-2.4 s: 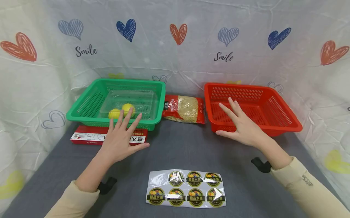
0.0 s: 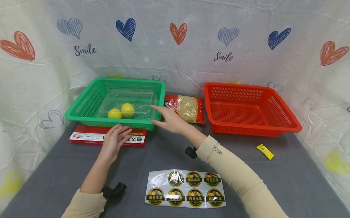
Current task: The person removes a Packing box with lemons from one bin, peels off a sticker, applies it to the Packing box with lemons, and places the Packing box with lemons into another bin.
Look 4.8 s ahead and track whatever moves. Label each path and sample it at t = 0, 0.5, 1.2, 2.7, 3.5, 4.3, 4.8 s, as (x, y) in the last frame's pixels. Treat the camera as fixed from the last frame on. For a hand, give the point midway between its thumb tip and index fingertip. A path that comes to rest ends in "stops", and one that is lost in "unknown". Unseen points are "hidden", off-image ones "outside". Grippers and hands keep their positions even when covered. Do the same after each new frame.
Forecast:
clear plastic box with lemons: (128, 103) (128, 103) (128, 103) (125, 103) (124, 103) (122, 101) (121, 100)
right hand: (149, 114) (143, 113) (136, 108) (142, 102) (142, 104) (141, 101) (141, 99)

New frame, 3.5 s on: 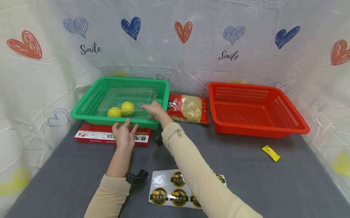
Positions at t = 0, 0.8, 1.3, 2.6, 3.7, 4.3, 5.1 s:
clear plastic box with lemons: (128, 102) (126, 101) (125, 99) (131, 92) (157, 99) (173, 109) (184, 120)
right hand: (146, 103) (145, 101) (146, 99) (156, 94) (187, 99) (204, 111) (218, 124)

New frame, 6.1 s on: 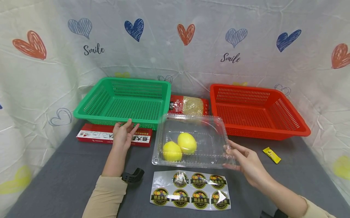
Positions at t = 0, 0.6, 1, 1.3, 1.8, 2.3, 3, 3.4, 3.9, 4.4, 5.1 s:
clear plastic box with lemons: (192, 141) (191, 148) (191, 150) (192, 148) (190, 143) (189, 140) stops
left hand: (127, 120) (127, 120) (127, 120) (127, 120) (127, 121) (126, 120) (127, 120) (128, 120) (135, 124) (142, 137) (154, 150)
right hand: (227, 144) (226, 151) (224, 153) (222, 152) (219, 148) (218, 144) (217, 144) (216, 145) (223, 147) (224, 152) (206, 169)

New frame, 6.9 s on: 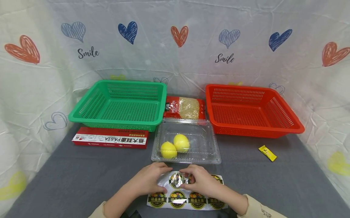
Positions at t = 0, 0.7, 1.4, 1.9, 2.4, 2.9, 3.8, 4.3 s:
round black and gold sticker: (176, 180) (176, 180) (176, 183) (178, 184) (181, 179) (184, 174) (183, 163) (184, 156)
left hand: (168, 182) (169, 183) (169, 184) (169, 184) (169, 181) (176, 175) (174, 162) (176, 156)
right hand: (178, 180) (177, 180) (180, 179) (181, 181) (183, 177) (187, 172) (189, 164) (191, 158)

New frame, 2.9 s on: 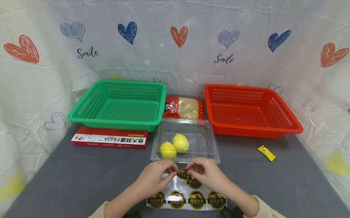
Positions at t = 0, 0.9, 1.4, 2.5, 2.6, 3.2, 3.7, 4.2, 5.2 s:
round black and gold sticker: (184, 174) (182, 163) (184, 156) (185, 135) stops
left hand: (176, 175) (174, 162) (175, 157) (178, 137) (178, 136) (179, 136) (178, 137) (180, 138) (176, 139)
right hand: (187, 172) (189, 164) (191, 158) (190, 137) (190, 137) (190, 136) (189, 137) (186, 137) (190, 140)

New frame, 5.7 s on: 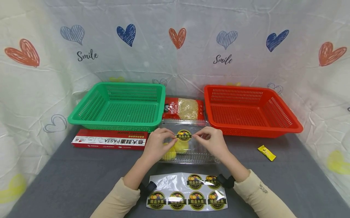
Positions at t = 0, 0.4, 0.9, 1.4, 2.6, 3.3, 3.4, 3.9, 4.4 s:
clear plastic box with lemons: (184, 142) (184, 142) (184, 142) (184, 142) (185, 142) (185, 145) (184, 146) (185, 152) (188, 155)
round black and gold sticker: (184, 136) (184, 136) (184, 136) (184, 136) (184, 135) (182, 138) (182, 139) (183, 143) (186, 146)
left hand: (175, 140) (171, 135) (164, 135) (161, 133) (159, 134) (157, 136) (157, 137) (157, 141) (159, 142)
right hand: (192, 137) (197, 136) (210, 133) (225, 129) (250, 129) (257, 130) (258, 130) (259, 126) (261, 125)

